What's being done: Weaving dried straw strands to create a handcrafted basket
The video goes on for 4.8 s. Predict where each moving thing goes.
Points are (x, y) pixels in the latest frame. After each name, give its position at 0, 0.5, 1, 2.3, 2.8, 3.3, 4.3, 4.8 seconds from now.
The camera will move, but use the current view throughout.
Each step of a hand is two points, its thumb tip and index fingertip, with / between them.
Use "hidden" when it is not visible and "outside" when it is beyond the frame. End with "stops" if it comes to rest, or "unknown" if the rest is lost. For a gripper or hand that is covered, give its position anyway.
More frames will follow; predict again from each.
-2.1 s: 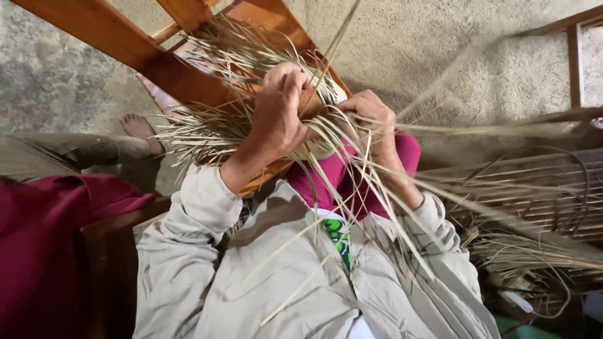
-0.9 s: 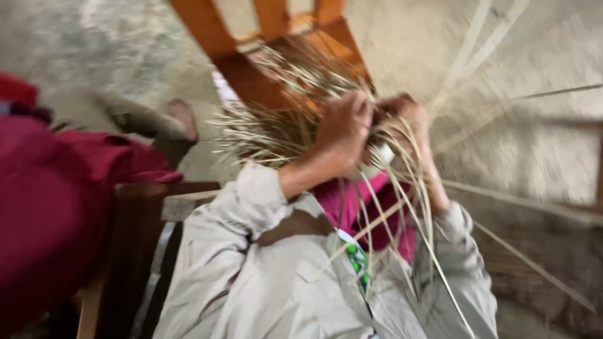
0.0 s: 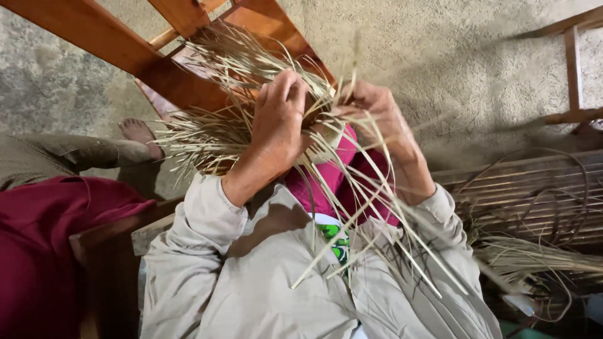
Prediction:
partly woven straw basket: (320, 124) (318, 125) (318, 124) (320, 126) (302, 120) (307, 120) (304, 122) (305, 125)
left hand: (287, 122)/(303, 91) (316, 128)/(305, 85) (319, 128)/(304, 89) (321, 110)/(332, 91) (266, 50)/(268, 48) (239, 84)/(244, 85) (283, 158)/(266, 132) (278, 156)/(266, 149)
right hand: (329, 109)/(332, 103) (319, 94)/(327, 94) (317, 129)/(316, 116) (323, 126)/(360, 119) (303, 192)/(317, 188) (404, 140)/(435, 122) (357, 116)/(340, 87) (354, 113)/(339, 87)

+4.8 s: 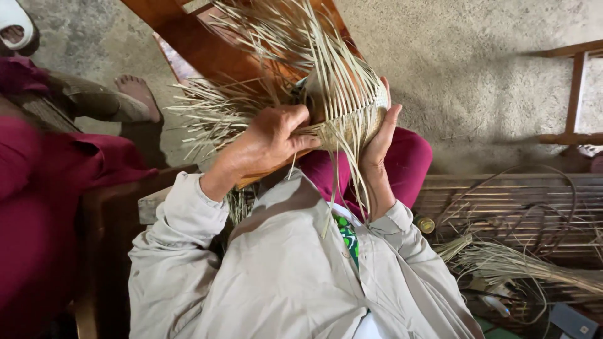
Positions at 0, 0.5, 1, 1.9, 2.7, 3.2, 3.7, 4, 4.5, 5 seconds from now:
partly woven straw basket: (347, 111) (347, 108) (346, 110) (345, 111) (334, 114) (348, 106) (341, 108) (344, 111) (344, 110) (348, 105)
left hand: (317, 140)/(303, 130) (316, 129)/(303, 132) (315, 129)/(305, 131) (310, 129)/(303, 131) (313, 130)/(297, 132) (312, 131)/(305, 131) (312, 131)/(305, 130) (311, 132)/(305, 134) (309, 130)/(302, 132) (350, 189)/(340, 191)
right hand: (399, 106)/(384, 76) (401, 105)/(382, 74) (402, 106)/(380, 75) (365, 120)/(371, 120) (359, 93)/(359, 101) (377, 131)/(376, 130) (373, 103)/(371, 95) (361, 103)/(367, 102) (361, 114)/(386, 78) (391, 118)/(404, 95)

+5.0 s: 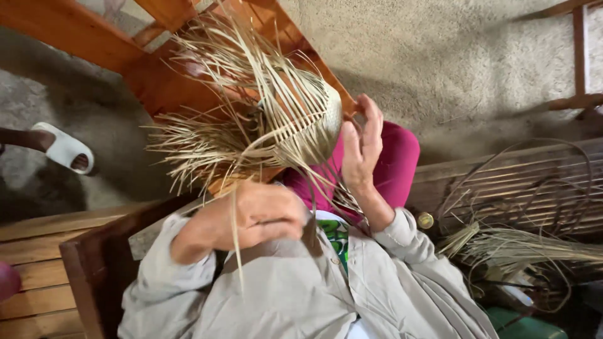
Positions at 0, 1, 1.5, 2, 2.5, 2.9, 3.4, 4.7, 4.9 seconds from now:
partly woven straw basket: (301, 121) (306, 120) (304, 121) (295, 125) (296, 123) (293, 129) (290, 132) (295, 130) (295, 128)
left hand: (300, 210)/(294, 212) (269, 144)/(258, 152) (267, 143)/(258, 147) (270, 142)/(262, 141) (272, 138)/(268, 139) (269, 141)/(267, 139) (273, 141)/(263, 141) (284, 134)/(273, 137) (286, 139)/(272, 139)
right hand: (347, 126)/(356, 100) (352, 113)/(344, 81) (349, 111)/(343, 81) (337, 122)/(341, 98) (319, 140)/(308, 127) (286, 120)/(288, 108) (271, 121)/(268, 115) (289, 136)/(287, 121) (288, 132)/(285, 121)

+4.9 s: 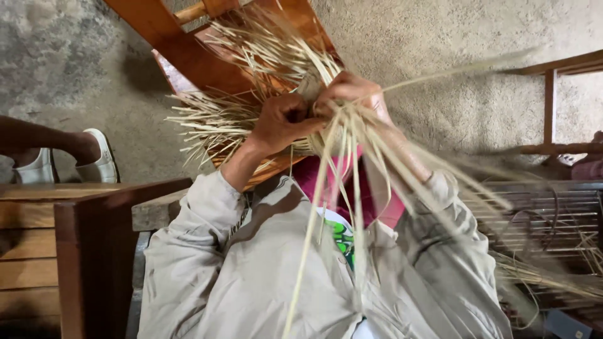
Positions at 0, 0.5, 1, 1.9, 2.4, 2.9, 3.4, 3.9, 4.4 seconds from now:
left hand: (325, 121)/(309, 120) (334, 116)/(314, 118) (338, 113)/(314, 119) (348, 106)/(329, 114) (337, 110)/(325, 118) (339, 117)/(332, 108) (340, 111)/(324, 114) (338, 116)/(319, 116) (340, 106)/(317, 72)
right hand: (321, 119)/(316, 109) (334, 122)/(327, 112) (339, 120)/(339, 122) (339, 108)/(334, 106) (362, 113)/(351, 99) (322, 70)/(336, 83) (335, 107)/(342, 102) (342, 118)/(335, 111) (343, 126)/(347, 108)

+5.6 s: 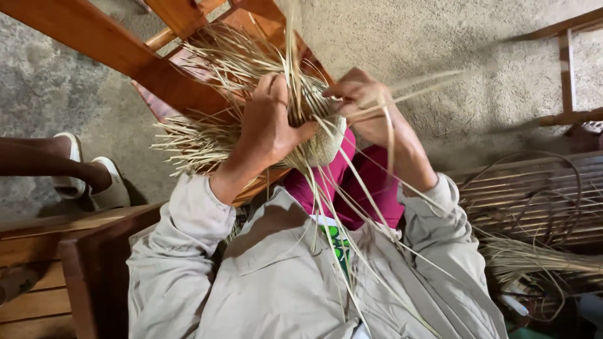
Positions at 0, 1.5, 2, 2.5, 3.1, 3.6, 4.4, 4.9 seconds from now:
left hand: (310, 126)/(286, 82) (313, 119)/(309, 97) (314, 123)/(309, 93) (318, 121)/(312, 94) (318, 126)/(308, 91) (333, 117)/(308, 89) (298, 67)/(297, 75) (224, 68)/(234, 82)
right hand: (327, 105)/(324, 94) (328, 132)/(328, 119) (327, 130)/(334, 119) (324, 109)/(330, 103) (329, 102)/(333, 110) (332, 90)/(325, 93) (329, 153)/(316, 165) (367, 153)/(359, 156)

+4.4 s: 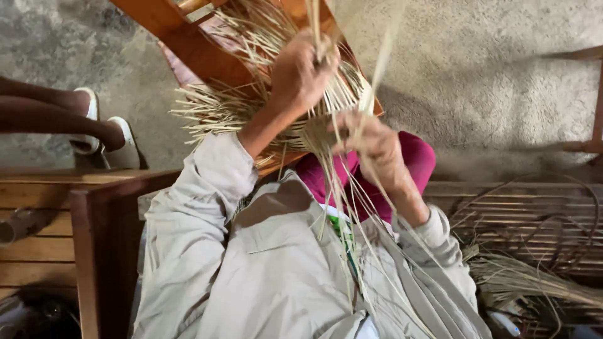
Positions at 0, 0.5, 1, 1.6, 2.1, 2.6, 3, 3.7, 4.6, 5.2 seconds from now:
partly woven straw basket: (335, 111) (332, 110) (330, 110) (327, 107) (330, 107) (328, 108) (326, 111) (320, 112) stops
left hand: (330, 49)/(327, 58) (255, 39)/(262, 57) (292, 101)/(297, 97) (296, 132)/(288, 113) (301, 115)/(300, 116) (305, 125)/(295, 111) (294, 132)/(284, 132) (296, 131)/(286, 134) (286, 133)/(279, 129) (292, 129)/(289, 126)
right hand: (350, 142)/(335, 153) (388, 148)/(379, 150) (384, 97)/(367, 69) (388, 97)/(368, 72) (388, 93)/(369, 72) (374, 86)/(359, 73) (369, 86)/(352, 75) (355, 100)/(363, 83) (306, 141)/(306, 110) (300, 142)/(293, 138)

